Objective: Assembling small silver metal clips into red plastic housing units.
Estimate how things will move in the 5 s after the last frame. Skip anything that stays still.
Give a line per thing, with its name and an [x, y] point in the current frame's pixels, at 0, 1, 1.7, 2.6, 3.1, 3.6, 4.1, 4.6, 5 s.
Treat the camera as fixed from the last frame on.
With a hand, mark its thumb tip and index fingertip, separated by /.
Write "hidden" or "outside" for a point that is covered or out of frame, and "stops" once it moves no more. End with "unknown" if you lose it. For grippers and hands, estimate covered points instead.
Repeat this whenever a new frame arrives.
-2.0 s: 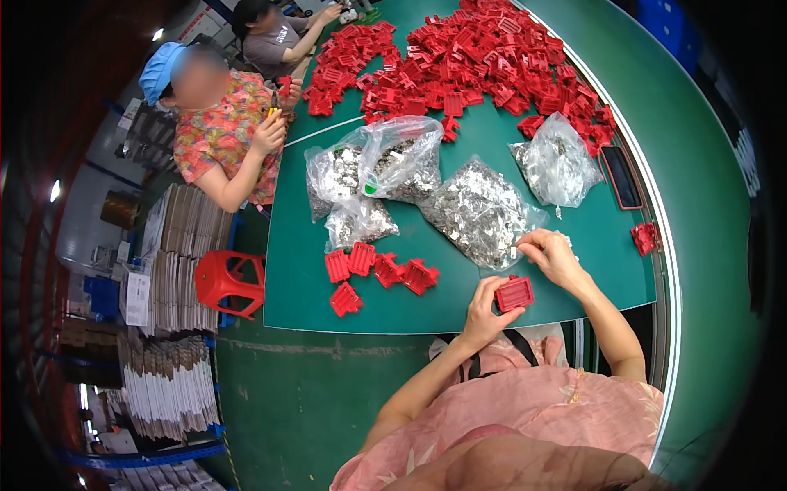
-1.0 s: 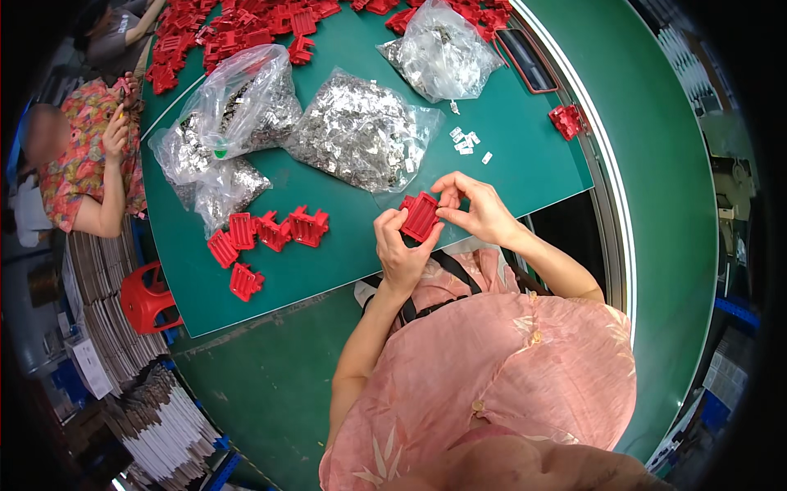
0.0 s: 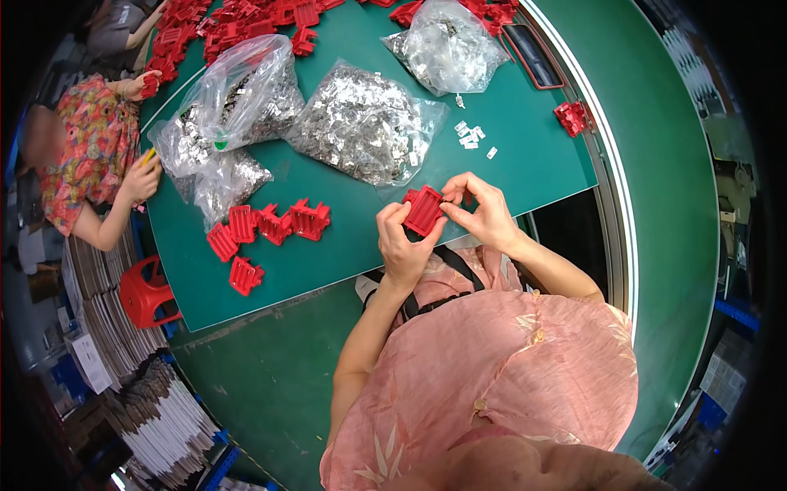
red plastic housing: [423, 210] [431, 206] [425, 207] [422, 212] [423, 214] [412, 216] [373, 214] [372, 215] [391, 212]
small silver metal clip: [492, 152] [492, 152] [473, 157] [430, 191] hidden hidden hidden hidden hidden
left hand: [441, 218]/[409, 202] [445, 218]/[411, 202] [443, 218]/[409, 202] [440, 218]/[409, 205] [440, 221]/[410, 208] [425, 225]/[395, 207] [390, 222]/[352, 206] [390, 224]/[354, 211] [405, 222]/[370, 208]
right hand: [445, 208]/[446, 190] [494, 154]/[495, 148] [483, 160]/[483, 152] [439, 196]/[432, 183] [436, 197]/[428, 182] [440, 130]/[432, 122] [488, 32]/[491, 24] [440, 108]/[435, 97] [323, 154]/[316, 148]

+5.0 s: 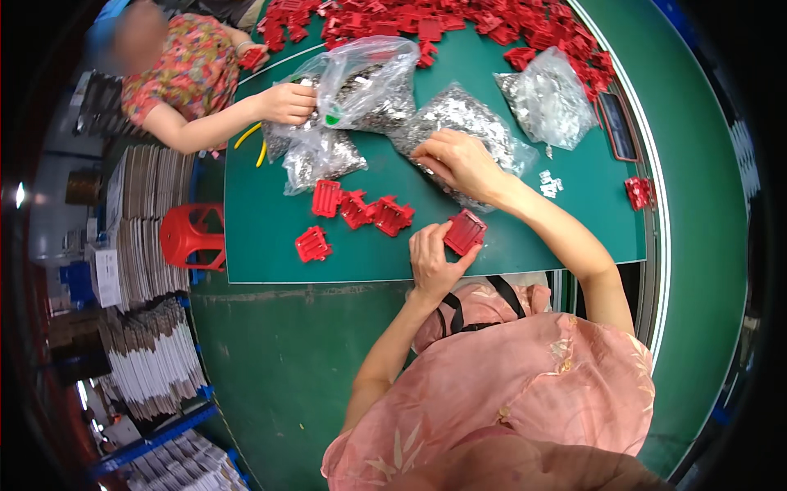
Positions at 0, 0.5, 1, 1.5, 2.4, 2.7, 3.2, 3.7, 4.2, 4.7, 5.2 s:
red plastic housing: [465, 232] [461, 238] [463, 239] [460, 242] [466, 228] [473, 226] [478, 225] [471, 224] [478, 225] [421, 225] [397, 253]
red plastic housing: [392, 216] [392, 216] [392, 216] [392, 216] [392, 216] [392, 216] [392, 216] [392, 216] [392, 216] [381, 216] [357, 242]
red plastic housing: [357, 210] [357, 210] [357, 210] [357, 210] [357, 210] [357, 210] [357, 210] [357, 210] [357, 210] [346, 211] [333, 222]
left hand: [474, 245]/[448, 222] [480, 247]/[453, 223] [478, 246]/[455, 222] [477, 248]/[453, 223] [478, 242]/[453, 218] [481, 240]/[456, 218] [487, 241]/[463, 217] [480, 242]/[463, 222] [473, 238]/[458, 222] [425, 236]/[400, 219] [403, 265]/[378, 246]
right hand: [424, 161]/[420, 153] [314, 161]/[316, 161] [322, 155]/[321, 154] [315, 163]/[315, 157] [510, 218]/[513, 214] [517, 214]/[516, 205] [507, 223]/[501, 217] [474, 242]/[469, 223] [472, 260]/[457, 232] [513, 78]/[505, 62] [477, 31]/[473, 23]

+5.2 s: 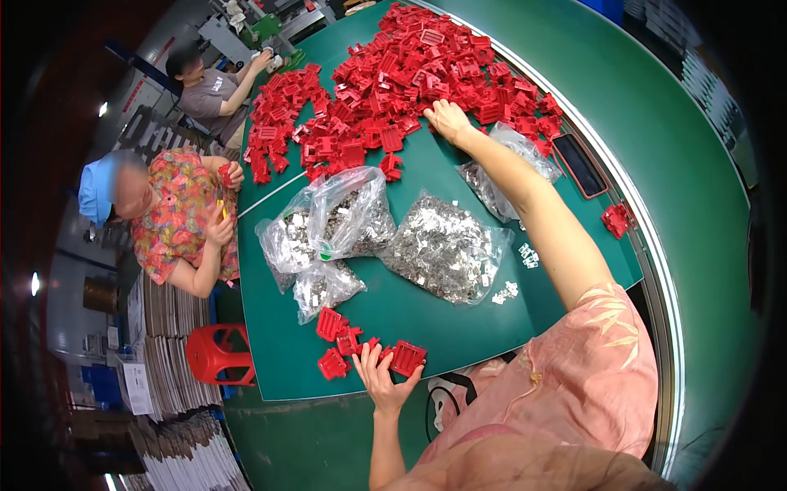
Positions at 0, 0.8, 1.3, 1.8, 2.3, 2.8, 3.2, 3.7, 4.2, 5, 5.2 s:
red plastic housing: [407, 358] [402, 335] stops
red plastic housing: hidden [453, 242] [489, 333] [488, 324] [490, 321] [489, 319] [494, 323] stops
small silver metal clip: hidden hidden hidden hidden [531, 283] [496, 301] [498, 307] hidden hidden hidden hidden
left hand: [419, 363]/[392, 353] [421, 330]/[384, 319] [494, 345]/[480, 318] [492, 335]/[474, 312] [496, 333]/[475, 311] [496, 333]/[475, 313] stops
right hand: [435, 121]/[430, 115] [464, 249]/[459, 250] [512, 308]/[508, 298] [534, 259]/[536, 254] [541, 287]/[537, 283] [501, 309]/[497, 297] [501, 310]/[500, 303] [526, 280]/[526, 274] [483, 278]/[485, 268] [483, 273]/[482, 268] [482, 269]/[483, 264]

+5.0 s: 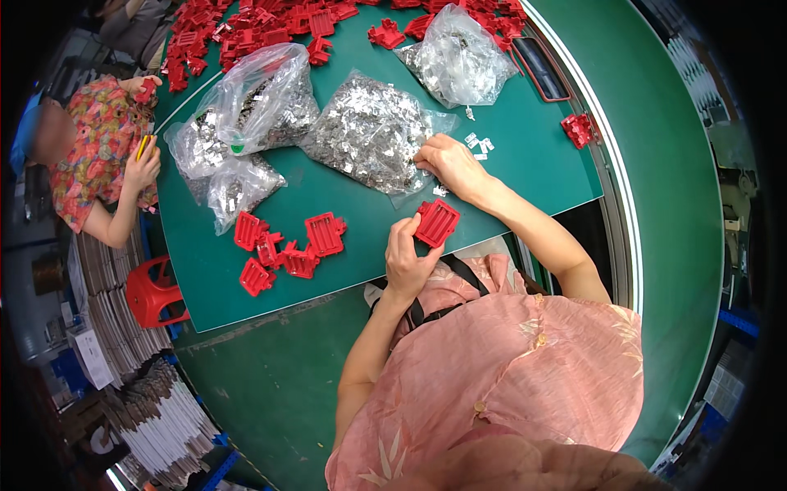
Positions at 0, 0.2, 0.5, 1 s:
right hand: [420, 164]/[420, 159] [420, 160]/[421, 154] [425, 151]/[424, 146] [458, 211]/[449, 189]

